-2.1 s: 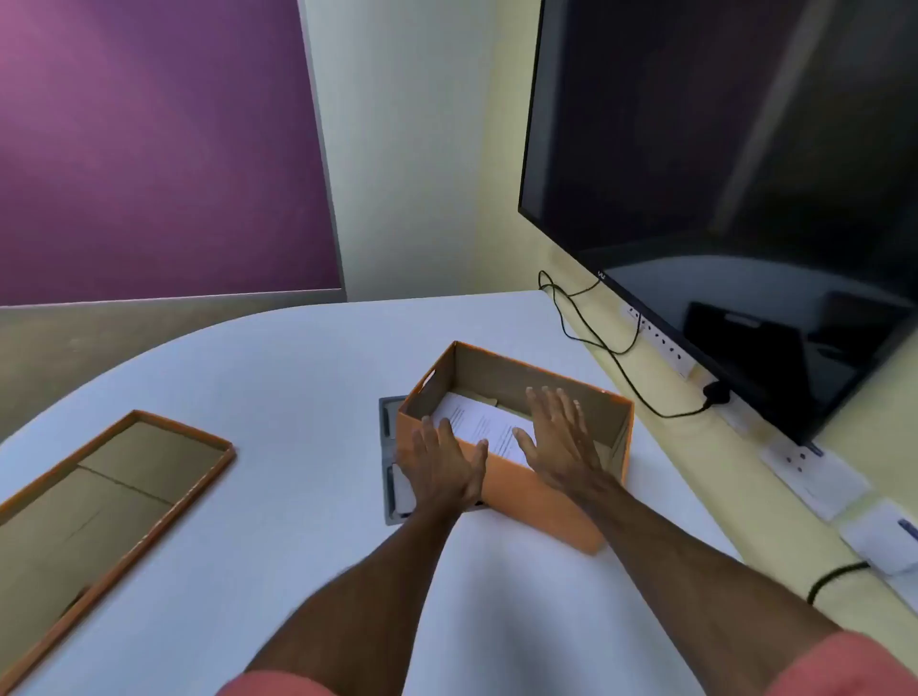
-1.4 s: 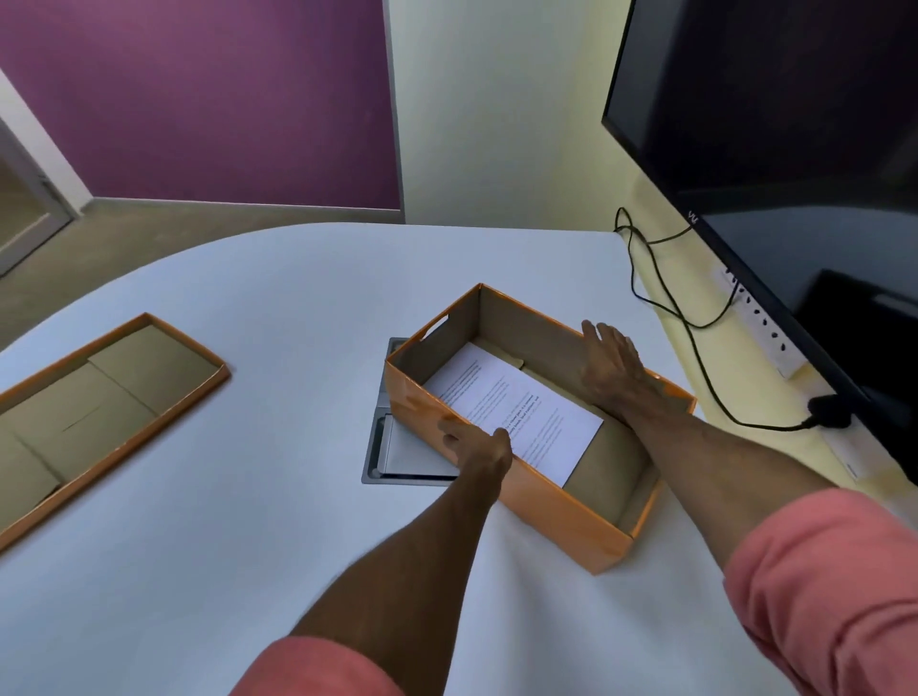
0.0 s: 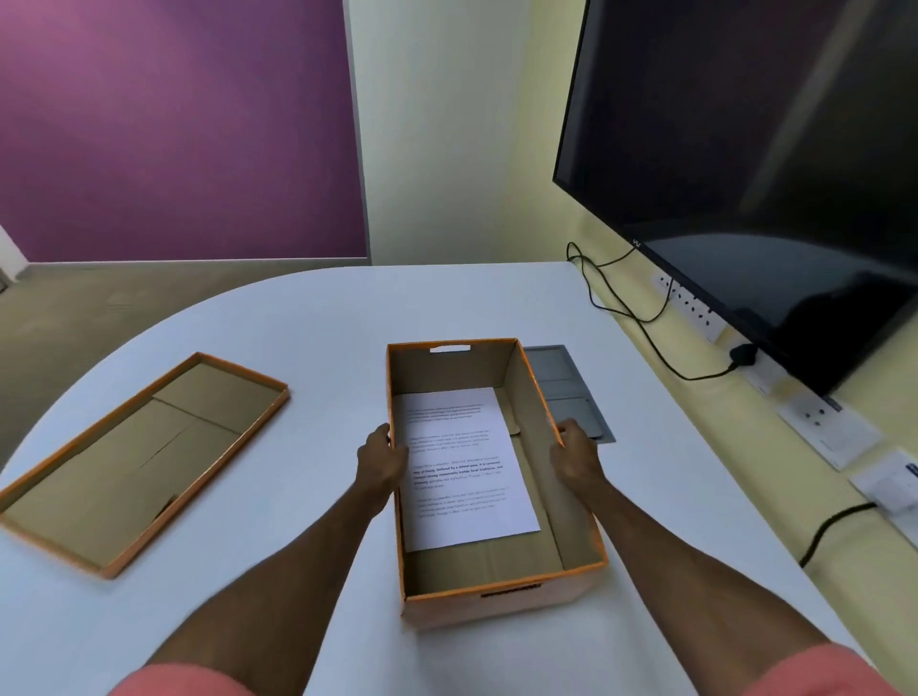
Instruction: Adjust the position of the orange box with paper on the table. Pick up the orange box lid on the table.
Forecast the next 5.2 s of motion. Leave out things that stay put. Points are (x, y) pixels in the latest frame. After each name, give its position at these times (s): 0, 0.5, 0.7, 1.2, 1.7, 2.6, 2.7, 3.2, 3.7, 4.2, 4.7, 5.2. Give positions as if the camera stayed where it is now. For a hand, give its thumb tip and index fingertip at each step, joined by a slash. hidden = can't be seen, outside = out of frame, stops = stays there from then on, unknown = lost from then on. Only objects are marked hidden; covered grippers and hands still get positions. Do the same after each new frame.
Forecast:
orange cardboard box with paper inside: (485, 476) (489, 515) (491, 518) (486, 521) (498, 469) stops
orange box lid: (151, 456) (151, 456) (151, 456) (151, 456) (151, 456) (151, 456) (151, 456) (151, 456) (165, 457) (180, 459) (194, 459) (197, 442)
left hand: (404, 441)/(394, 435) (396, 490)/(399, 488) (395, 499)/(401, 496) (401, 509)/(395, 495) (381, 468)/(341, 442) (164, 454)/(128, 432) (138, 449)/(107, 427) (109, 441)/(91, 420) (114, 457)/(84, 430) (111, 465)/(93, 456) (124, 454)/(97, 440) (90, 436)/(96, 423)
right hand: (565, 452)/(556, 441) (568, 494)/(565, 480) (568, 498)/(565, 483) (558, 504)/(563, 489) (469, 456)/(492, 421) (212, 442)/(244, 398) (191, 439)/(222, 398) (165, 452)/(208, 419) (188, 471)/(224, 437) (225, 466)/(240, 421) (236, 453)/(261, 435) (265, 427)/(270, 413)

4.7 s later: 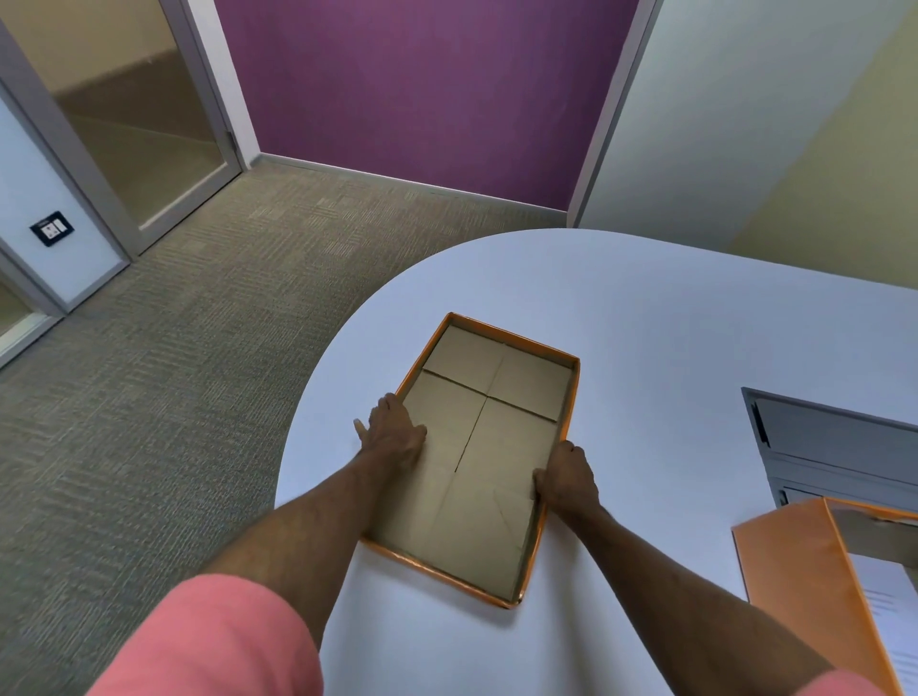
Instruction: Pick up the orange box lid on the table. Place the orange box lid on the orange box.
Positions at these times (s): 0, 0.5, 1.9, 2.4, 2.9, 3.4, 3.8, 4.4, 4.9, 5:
orange box lid: (473, 448) (499, 440) outside outside outside outside outside outside outside outside
left hand: (421, 428)/(390, 398) (410, 408)/(408, 388) outside outside outside outside outside outside/(883, 596) outside/(871, 610) outside/(870, 617)
right hand: (542, 471)/(566, 453) (602, 460)/(602, 438) outside outside outside outside outside outside outside outside

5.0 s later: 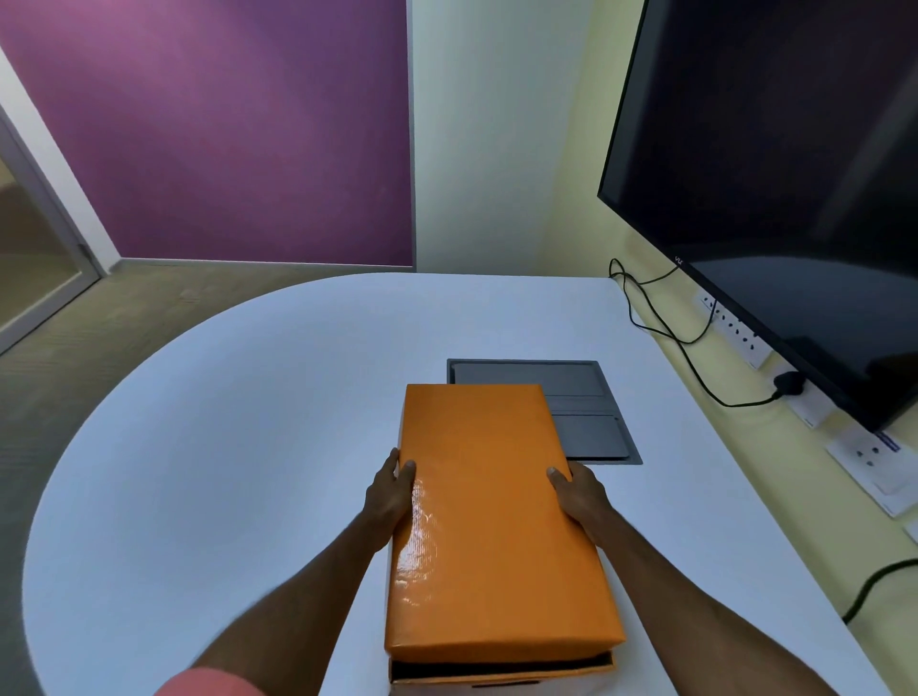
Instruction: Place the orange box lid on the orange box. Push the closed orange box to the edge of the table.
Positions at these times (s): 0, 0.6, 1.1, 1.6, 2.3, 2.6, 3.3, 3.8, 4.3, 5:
orange cardboard box with paper inside: (502, 677) (502, 677) (502, 677) (502, 677) (502, 677) (502, 677) (502, 677) outside (523, 681) outside
orange box lid: (491, 511) (492, 526) (489, 531) (488, 530) (493, 529) (492, 530) (492, 534) (490, 532) (529, 513) (697, 548)
left hand: (414, 459)/(400, 450) (419, 505)/(398, 506) (424, 537)/(390, 515) (427, 542)/(396, 521) (460, 484)/(421, 439) (461, 488)/(424, 444) (448, 508)/(394, 470) (443, 504)/(394, 476) (490, 476)/(449, 448) (653, 516)/(587, 484)
right hand: (551, 466)/(557, 468) (558, 508)/(580, 513) (553, 539)/(587, 520) (551, 544)/(585, 534) (496, 482)/(530, 436) (495, 488)/(525, 440) (535, 513)/(579, 480) (534, 517)/(556, 492) (585, 502)/(608, 482) (752, 539)/(752, 509)

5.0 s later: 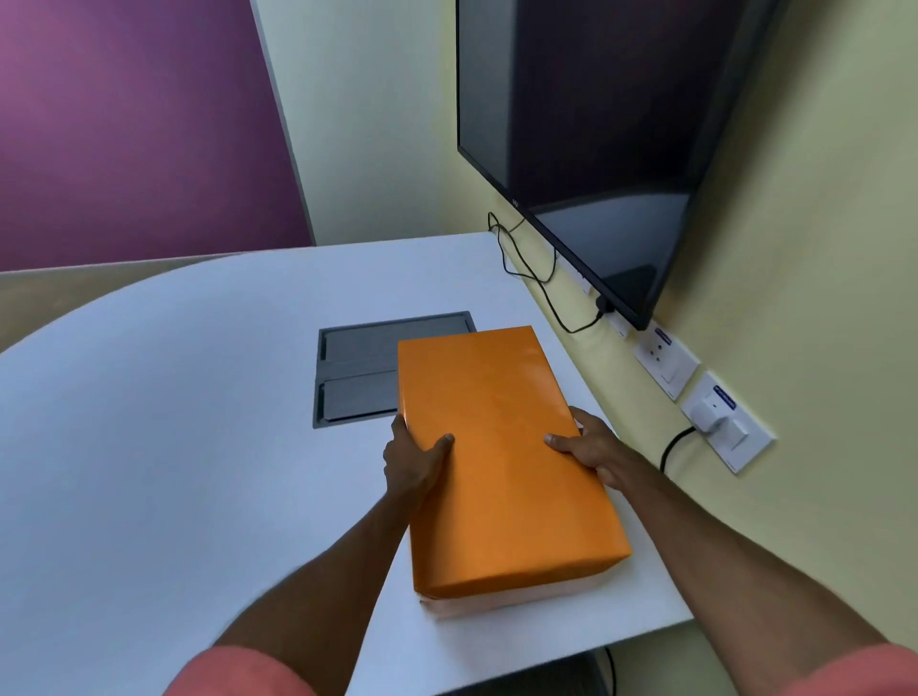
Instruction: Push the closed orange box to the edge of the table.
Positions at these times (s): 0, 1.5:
orange cardboard box with paper inside: (519, 596) (644, 624)
orange box lid: (499, 453) (596, 476)
left hand: (453, 432)/(406, 416) (555, 459)/(501, 440)
right hand: (541, 436)/(553, 413) (640, 454)/(657, 422)

